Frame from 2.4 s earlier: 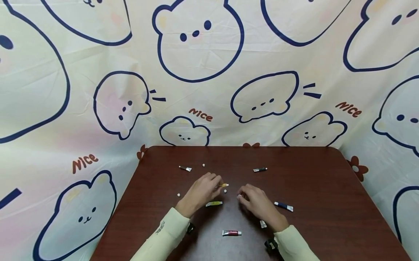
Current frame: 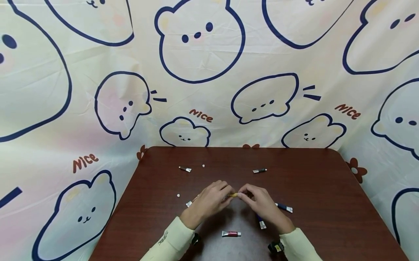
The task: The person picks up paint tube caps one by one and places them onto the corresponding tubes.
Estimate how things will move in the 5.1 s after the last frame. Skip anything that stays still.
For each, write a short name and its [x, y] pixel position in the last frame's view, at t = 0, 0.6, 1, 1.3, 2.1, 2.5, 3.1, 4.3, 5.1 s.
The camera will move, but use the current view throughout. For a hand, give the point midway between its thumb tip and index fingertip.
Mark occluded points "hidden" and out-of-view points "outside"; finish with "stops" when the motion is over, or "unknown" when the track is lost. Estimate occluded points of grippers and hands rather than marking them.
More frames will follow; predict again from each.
ochre yellow paint tube: [234, 195] [234, 196] [233, 195] [234, 194] [235, 194] [235, 194] [238, 194] [241, 195] [243, 206]
small white cap: [238, 195] [240, 195] [240, 194] [239, 193] [240, 194] [240, 193] [243, 193] [245, 194] [247, 205]
left hand: [229, 197] [230, 196] [230, 196] [229, 196] [230, 196] [230, 196] [233, 196] [235, 197] [237, 205]
right hand: [233, 195] [233, 195] [233, 195] [232, 192] [235, 195] [235, 195] [238, 194] [250, 185] [253, 177]

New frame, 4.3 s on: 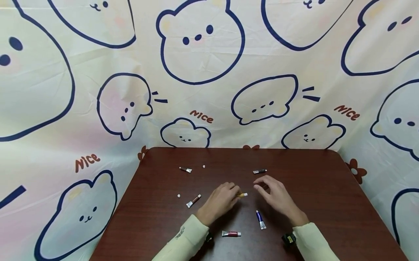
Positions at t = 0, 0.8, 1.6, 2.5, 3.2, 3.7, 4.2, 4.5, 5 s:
ochre yellow paint tube: [241, 195] [242, 206] stops
small white cap: [245, 194] [247, 205] stops
small white cap: [179, 196] [179, 196] [179, 196] [179, 196] hidden hidden hidden hidden [186, 185]
left hand: [235, 197] [237, 206] [237, 206] [206, 194] [181, 190] [178, 194] [176, 194] [174, 195] [182, 186]
right hand: [249, 185] [253, 177] [251, 170] stops

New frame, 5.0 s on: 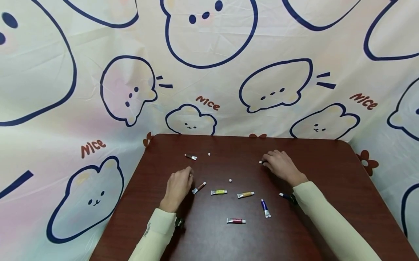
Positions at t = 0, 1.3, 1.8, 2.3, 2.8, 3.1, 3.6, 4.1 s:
black paint tube: [264, 161] [253, 166] [251, 170] [247, 173] stops
small white cap: [192, 175] [227, 169] [233, 172] [238, 173] stops
left hand: [187, 175] [225, 170] [230, 172] [235, 175] stops
right hand: [260, 163] [248, 168] [246, 172] [243, 175] stops

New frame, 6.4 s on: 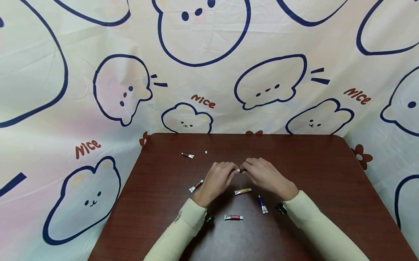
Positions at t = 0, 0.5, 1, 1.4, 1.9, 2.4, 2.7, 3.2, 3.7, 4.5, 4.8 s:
black paint tube: [242, 170] [242, 170] [245, 170] [250, 172] [253, 175] [256, 177] [257, 178] stops
small white cap: [238, 170] [238, 171] [241, 170] [246, 172] [249, 175] [251, 177] stops
violet-blue paint tube: [263, 204] [263, 204] [263, 204] [263, 204] [263, 204] [263, 204] [263, 204] [263, 204] [263, 204] [263, 198] [264, 196]
left hand: [234, 171] [234, 171] [226, 170] [221, 170] [221, 173] [222, 175] stops
right hand: [239, 172] [240, 172] [242, 172] [246, 174] [250, 177] [252, 178] [253, 179] [253, 178] [255, 185] [259, 200] [261, 197]

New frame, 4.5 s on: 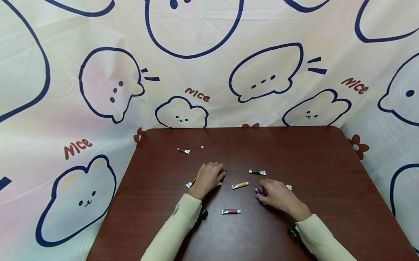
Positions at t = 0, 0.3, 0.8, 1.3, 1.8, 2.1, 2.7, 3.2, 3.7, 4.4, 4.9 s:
violet-blue paint tube: [259, 193] [261, 191] [261, 179] [258, 175] [255, 173] [253, 174] [250, 174] stops
small white cap: [225, 172] [226, 172] [227, 172] [231, 171] [235, 171] [236, 172] [241, 173] stops
left hand: [221, 172] [220, 172] [224, 171] [227, 170] [231, 171] [234, 172] [238, 174] stops
right hand: [256, 195] [257, 191] [257, 181] [254, 177] [251, 176] [249, 176] [246, 176] stops

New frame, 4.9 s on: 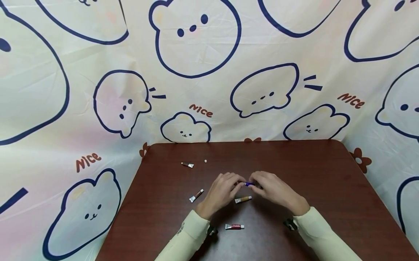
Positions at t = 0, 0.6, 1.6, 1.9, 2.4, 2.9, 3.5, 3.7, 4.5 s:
violet-blue paint tube: [250, 184] [250, 184] [250, 185] [249, 186] [250, 187] [250, 188] [252, 191] [254, 195] [260, 206]
small white cap: [245, 184] [244, 184] [243, 185] hidden hidden hidden [246, 190] [248, 194] [254, 206]
left hand: [241, 184] [240, 185] [240, 185] [240, 184] [241, 187] [240, 189] [240, 189] [237, 187] [231, 186]
right hand: [245, 187] [245, 187] [245, 189] [245, 188] [246, 189] [246, 191] [248, 194] [250, 197] [255, 208]

